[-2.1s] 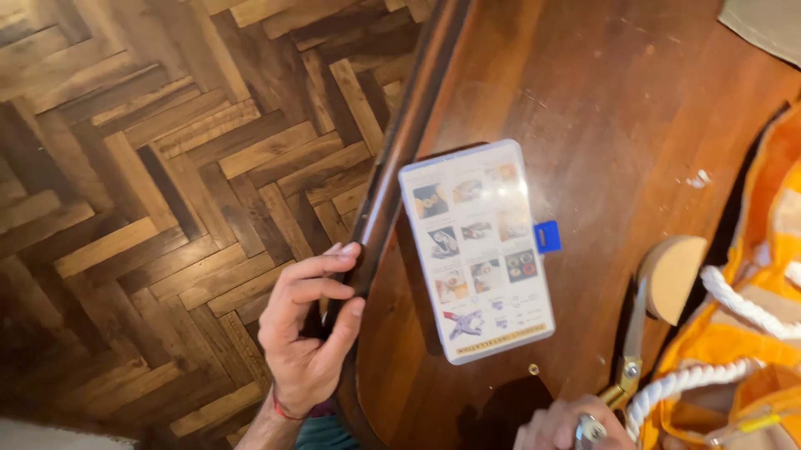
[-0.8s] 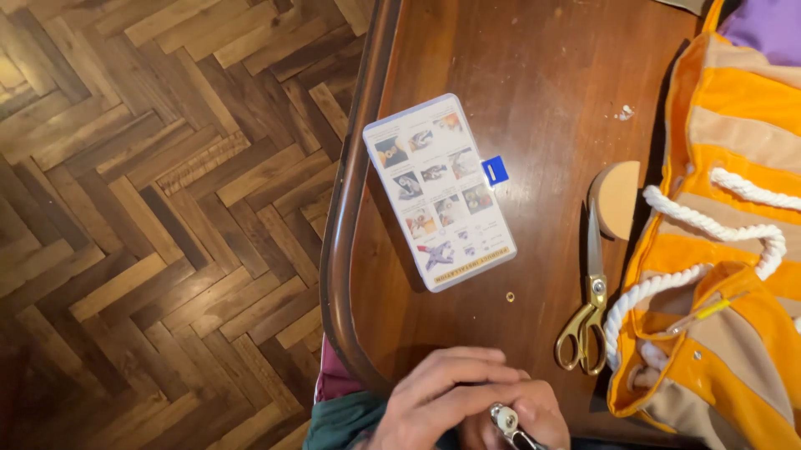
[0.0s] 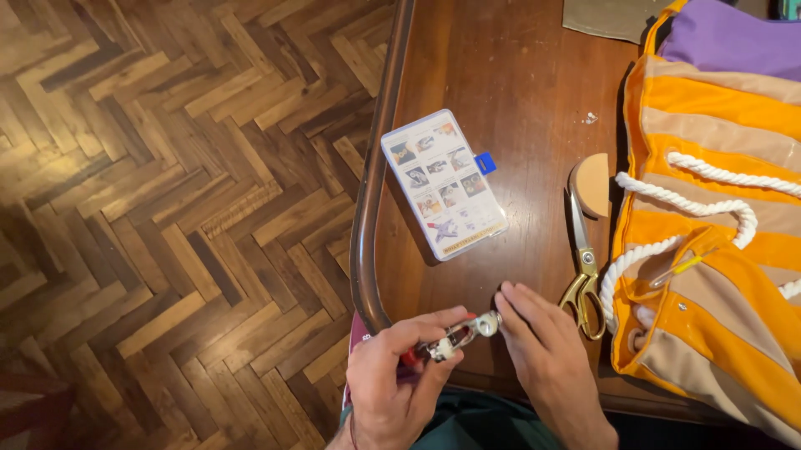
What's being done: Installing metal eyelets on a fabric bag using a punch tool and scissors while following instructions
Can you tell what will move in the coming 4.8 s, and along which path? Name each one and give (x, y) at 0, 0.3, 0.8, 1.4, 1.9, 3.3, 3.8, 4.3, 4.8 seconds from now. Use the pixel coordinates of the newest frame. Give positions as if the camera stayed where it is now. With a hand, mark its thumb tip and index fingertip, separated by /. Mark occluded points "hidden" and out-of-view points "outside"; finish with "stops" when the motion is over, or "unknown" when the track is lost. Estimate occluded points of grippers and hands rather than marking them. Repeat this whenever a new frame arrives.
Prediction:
red-handled eyelet pliers: (448, 342) (476, 331) (527, 345) (558, 368) (550, 364) (539, 368) (545, 366) (542, 367) (537, 369)
small metal eyelet: hidden hidden (553, 360) (572, 342) hidden hidden hidden hidden hidden
left hand: (460, 349)/(440, 334) (481, 335)/(475, 314) (537, 348)/(530, 326) (567, 383)/(557, 365) (568, 386)/(561, 371) (567, 384)/(560, 387) (559, 379)/(555, 384) (560, 377)/(554, 385) (548, 390)/(539, 381)
right hand: (503, 325)/(497, 297) (517, 402)/(502, 379) (560, 381)/(569, 377) (593, 368)/(600, 361) (581, 371)/(583, 360) (554, 365)/(562, 343) (555, 367)/(568, 354) (565, 361)/(567, 357) (570, 358)/(560, 353)

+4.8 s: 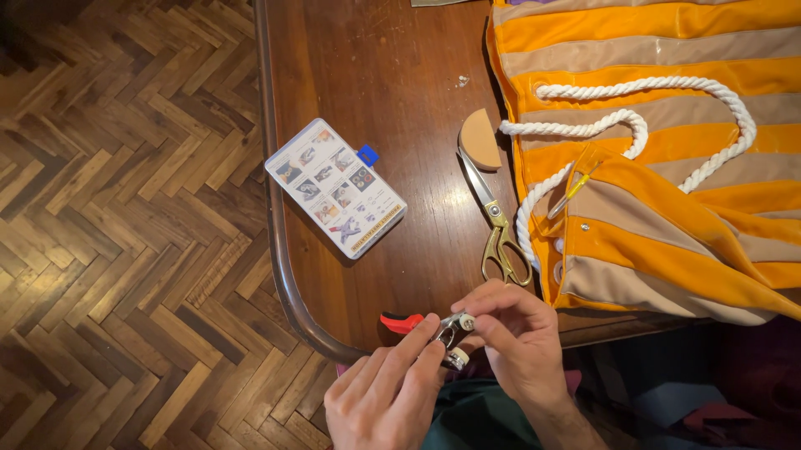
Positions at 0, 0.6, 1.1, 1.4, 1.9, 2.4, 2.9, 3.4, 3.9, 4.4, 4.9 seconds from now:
red-handled eyelet pliers: (441, 337) (433, 356) (471, 396) (499, 394) (521, 389) (506, 408) (502, 399) (497, 407) (550, 404) (682, 367) (706, 331)
orange and beige striped bag: (660, 150) (660, 150) (660, 150) (660, 150) (660, 150) (660, 150) (660, 150) (660, 150) (660, 150) (660, 150) (682, 151)
left hand: (434, 355)/(432, 349) (422, 382)/(414, 358) (436, 400)/(433, 374) (475, 402)/(471, 372) (513, 394)/(519, 365) (497, 384)/(517, 367) (497, 390)/(511, 340) (491, 387)/(511, 368) (542, 385)/(549, 338) (559, 248)/(550, 203) (587, 198)/(562, 185)
right hand: (480, 317)/(472, 315) (468, 341)/(457, 305) outside/(462, 363) outside/(478, 358) (495, 421)/(483, 381) (480, 425)/(487, 349) (476, 417)/(471, 362) (472, 425)/(487, 346) (504, 439)/(497, 350) (638, 405)/(632, 322) (669, 370)/(659, 292)

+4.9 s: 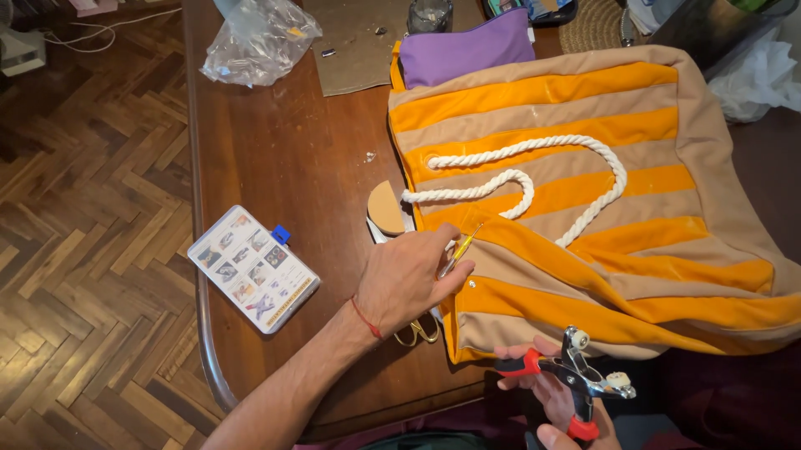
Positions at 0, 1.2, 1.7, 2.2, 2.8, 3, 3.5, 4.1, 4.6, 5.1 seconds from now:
red-handled eyelet pliers: (573, 380) (596, 355) (591, 364) (577, 365) (578, 360) (578, 359) (534, 369) (519, 355) (557, 375) (685, 354)
left hand: (468, 262)/(446, 251) (426, 284)/(454, 255) (443, 221)/(455, 202) (476, 220)/(476, 203) (459, 240)/(446, 236) (462, 248)/(451, 246) (515, 375)/(519, 350) (518, 360)/(497, 353) (479, 325)/(476, 321) (470, 224)/(494, 209)
right hand: (543, 422)/(537, 344) (564, 402)/(561, 319) (563, 418)/(551, 328) (543, 407)/(540, 331) (544, 384)/(552, 316) (544, 382)/(550, 318) (543, 414)/(488, 385) (483, 424)/(556, 317) (519, 429)/(542, 328) (633, 383)/(659, 309)

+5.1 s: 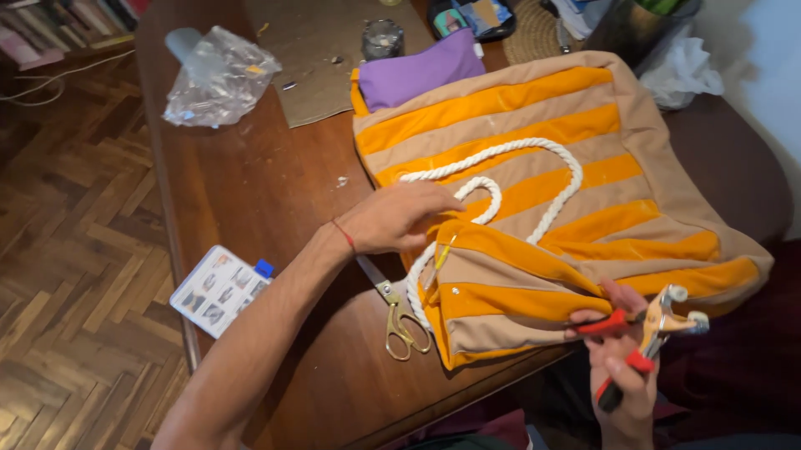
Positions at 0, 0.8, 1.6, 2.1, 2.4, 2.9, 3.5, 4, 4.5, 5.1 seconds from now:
red-handled eyelet pliers: (651, 329) (655, 200) (560, 411) (547, 376) (540, 366) (507, 393) (466, 343) (475, 330) stops
orange and beige striped bag: (538, 204) (532, 177) (550, 179) (557, 164) (558, 156) (547, 184) (551, 173) (551, 164) (574, 161) (592, 151)
left hand: (442, 234)/(462, 216) (490, 278)/(492, 255) (483, 264)/(483, 249) (476, 266)/(480, 266) (480, 263)/(480, 262) (486, 268)/(489, 269) (491, 274)/(496, 275) (485, 290)/(505, 277) (489, 273)/(512, 278) (500, 282)/(516, 278)
right hand: (610, 362)/(624, 290) (636, 231)/(629, 169) (550, 404)/(502, 364) (535, 428)/(507, 347) (533, 420)/(506, 339) outside/(457, 358) (445, 380)/(427, 318) (447, 353)/(430, 321) (442, 349)/(428, 323) (439, 355)/(429, 323)

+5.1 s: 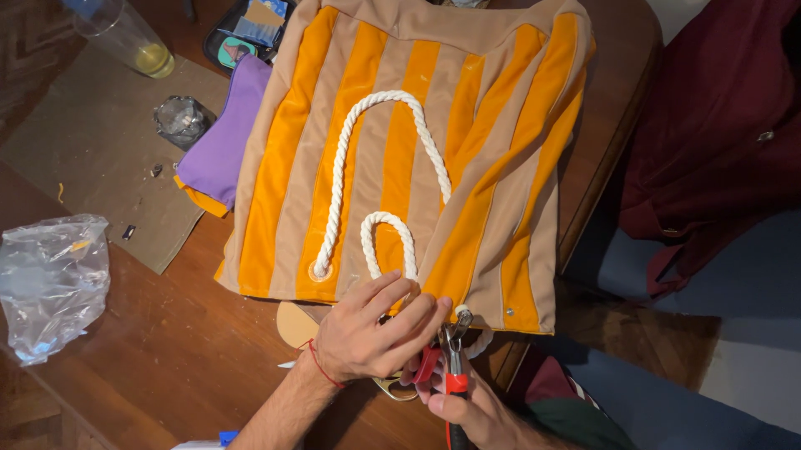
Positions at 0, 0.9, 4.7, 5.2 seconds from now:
orange and beige striped bag: (403, 169) (402, 166) (420, 154) (418, 155)
left hand: (431, 320)/(444, 301) (443, 292)/(447, 285) (459, 315)/(463, 300) (470, 307)/(474, 294)
right hand: (435, 401)/(410, 368) (452, 401)/(422, 362) unknown

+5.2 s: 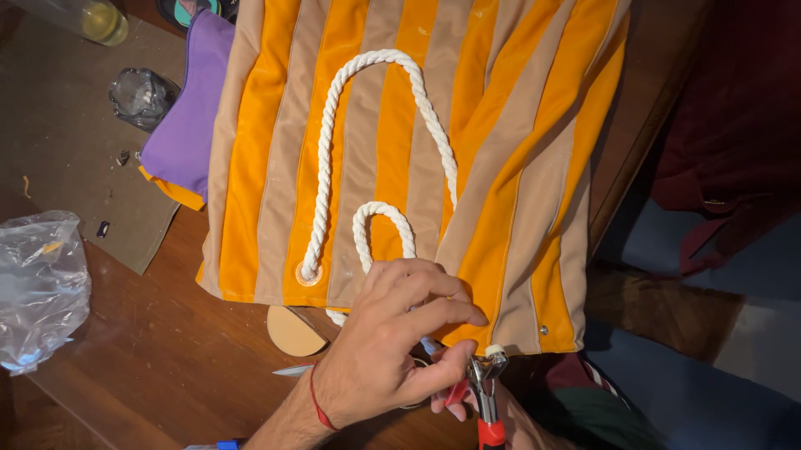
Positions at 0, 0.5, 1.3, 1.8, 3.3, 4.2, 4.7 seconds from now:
red-handled eyelet pliers: hidden (486, 393) (490, 382) (542, 389) (626, 360) (612, 355) (630, 370)
orange and beige striped bag: (407, 148) (403, 151) (409, 150) (400, 154) (413, 163) (410, 162) (431, 185)
left hand: (475, 338)/(480, 322) (469, 344)/(478, 322) (474, 352)/(475, 308) (527, 407)/(553, 374) (665, 365)/(661, 356) (652, 347)/(638, 325) (616, 354)/(598, 328)

